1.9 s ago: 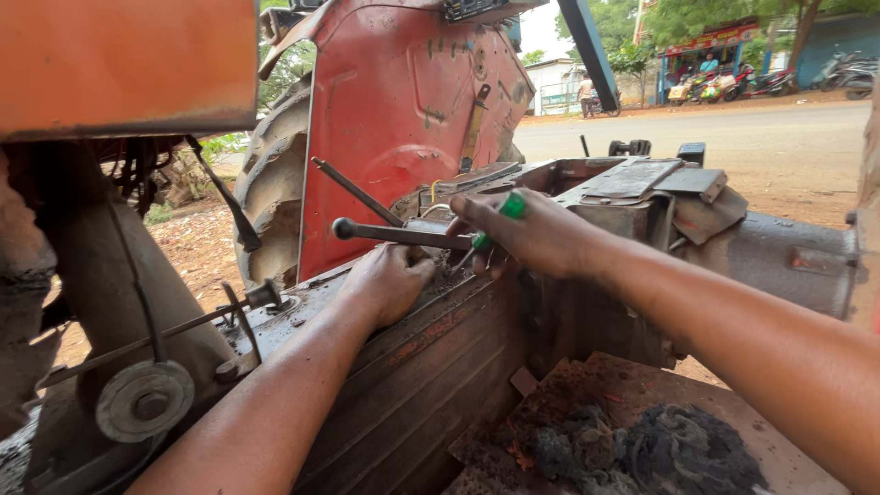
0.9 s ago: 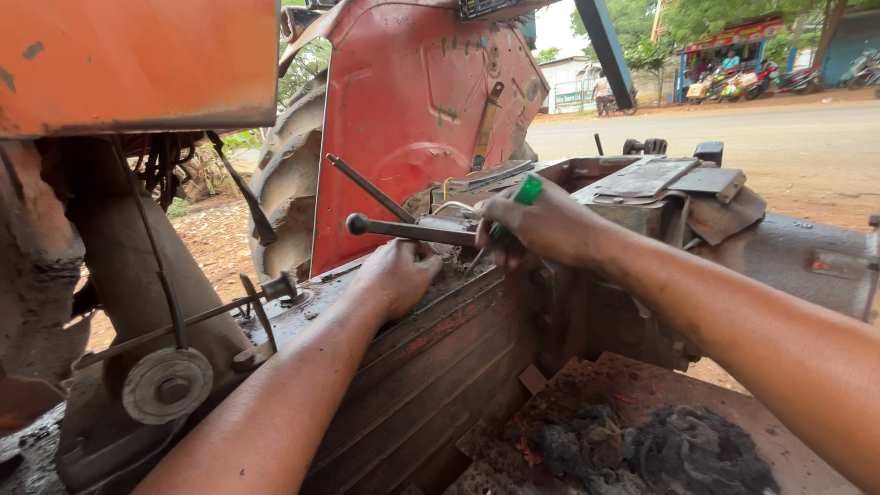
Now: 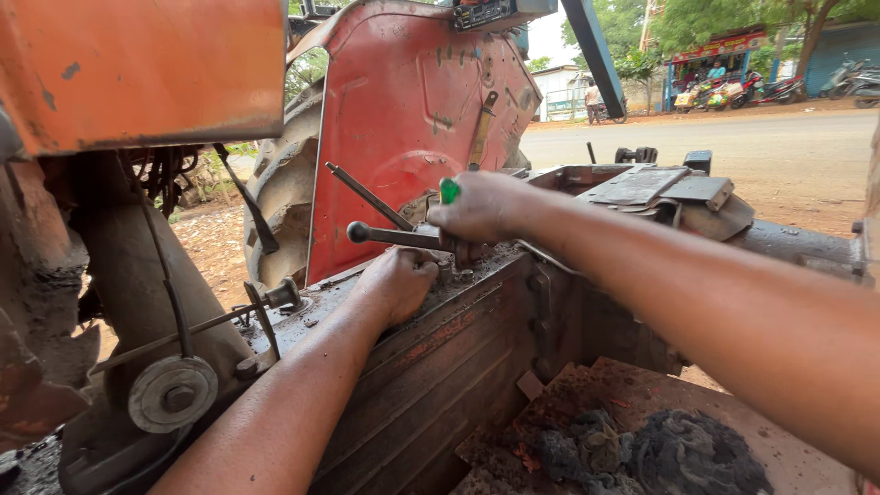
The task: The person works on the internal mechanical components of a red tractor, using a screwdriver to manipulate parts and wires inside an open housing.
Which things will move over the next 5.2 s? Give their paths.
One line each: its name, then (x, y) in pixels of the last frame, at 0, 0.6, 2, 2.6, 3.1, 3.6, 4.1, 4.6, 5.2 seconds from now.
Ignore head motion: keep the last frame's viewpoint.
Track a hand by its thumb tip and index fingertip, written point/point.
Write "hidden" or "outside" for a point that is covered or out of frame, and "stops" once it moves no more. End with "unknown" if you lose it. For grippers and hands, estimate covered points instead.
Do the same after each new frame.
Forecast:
green-handled screwdriver: (450, 224) (457, 214) (474, 224) (469, 224) (448, 219) (467, 234) (444, 227) (449, 220) (456, 211)
left hand: (433, 267)/(429, 264) (436, 269)/(431, 269) (431, 270)/(437, 267) (426, 261)/(423, 267) (404, 250)/(399, 249) (424, 256)/(415, 244) (449, 266)/(436, 237) (463, 262)/(452, 255) (443, 263)/(431, 261)
right hand: (431, 210)/(451, 247) (431, 204)/(451, 236) (459, 203)/(463, 237) (448, 216)/(458, 253) (438, 212)/(443, 249) (445, 235)/(453, 267) (421, 239)/(438, 244) (451, 241)/(459, 234) (452, 212)/(446, 168)

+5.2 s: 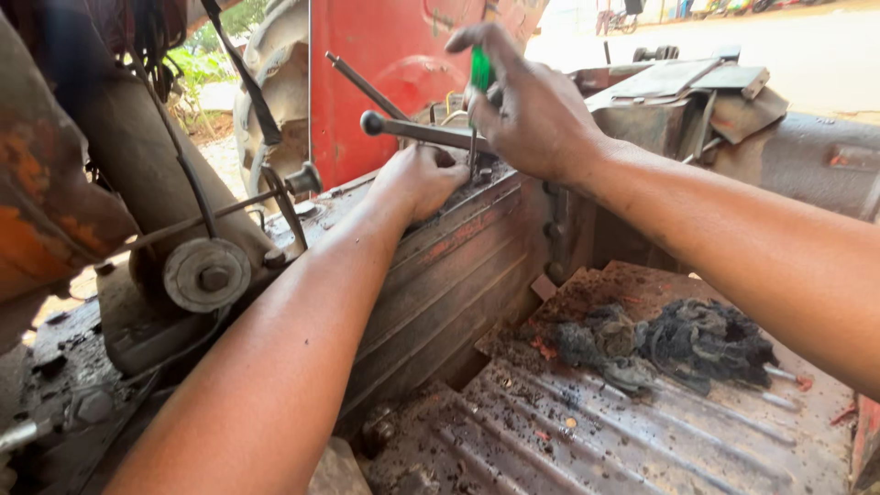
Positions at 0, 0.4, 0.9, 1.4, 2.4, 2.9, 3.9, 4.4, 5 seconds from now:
green-handled screwdriver: (477, 99) (471, 102) (502, 150) (495, 150) (460, 175) (459, 146) (437, 144) (453, 190) (447, 185)
left hand: (461, 169)/(448, 169) (461, 174)/(452, 166) (455, 181)/(447, 176) (430, 175)/(434, 168) (412, 164)/(401, 173) (415, 184)/(412, 184) (394, 197)/(388, 190) (391, 198)/(387, 199) (394, 199)/(390, 199)
right hand: (473, 101)/(466, 47) (466, 100)/(479, 75) (511, 132)/(508, 134) (492, 143)/(496, 134) (443, 173)/(459, 160) (432, 148)/(448, 140) (413, 151)/(441, 139) (444, 205)/(439, 185) (436, 197)/(434, 181)

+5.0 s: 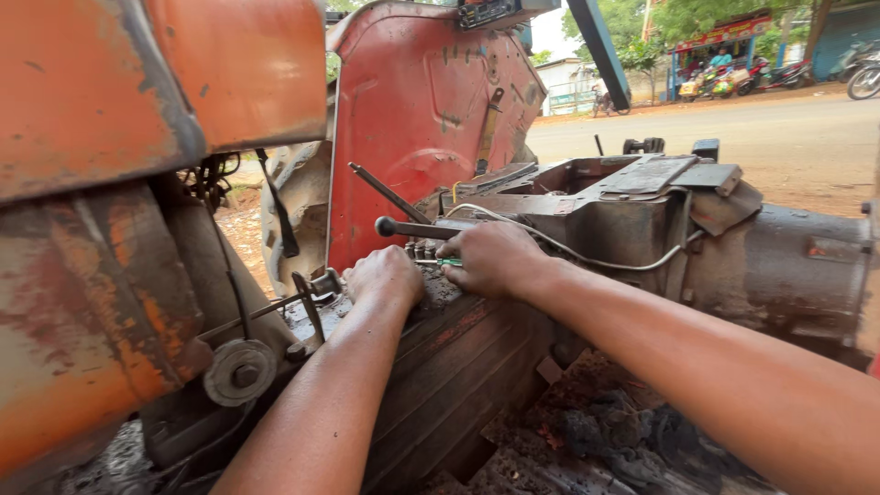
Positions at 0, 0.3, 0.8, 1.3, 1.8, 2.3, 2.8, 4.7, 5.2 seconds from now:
green-handled screwdriver: (451, 263) (463, 257) (489, 276) (502, 261) (476, 285) hidden hidden hidden hidden
left hand: (401, 273)/(397, 272) (412, 284)/(402, 274) (414, 249)/(412, 258) (417, 238)/(402, 252) (421, 237)/(412, 255) (425, 225)/(412, 246) (444, 235)/(428, 244) unknown
right hand: (442, 274)/(439, 258) (463, 276)/(454, 262) (492, 284)/(478, 269) (526, 266)/(519, 258) (490, 295)/(487, 282) (452, 291)/(440, 280) (466, 264)/(463, 253) unknown

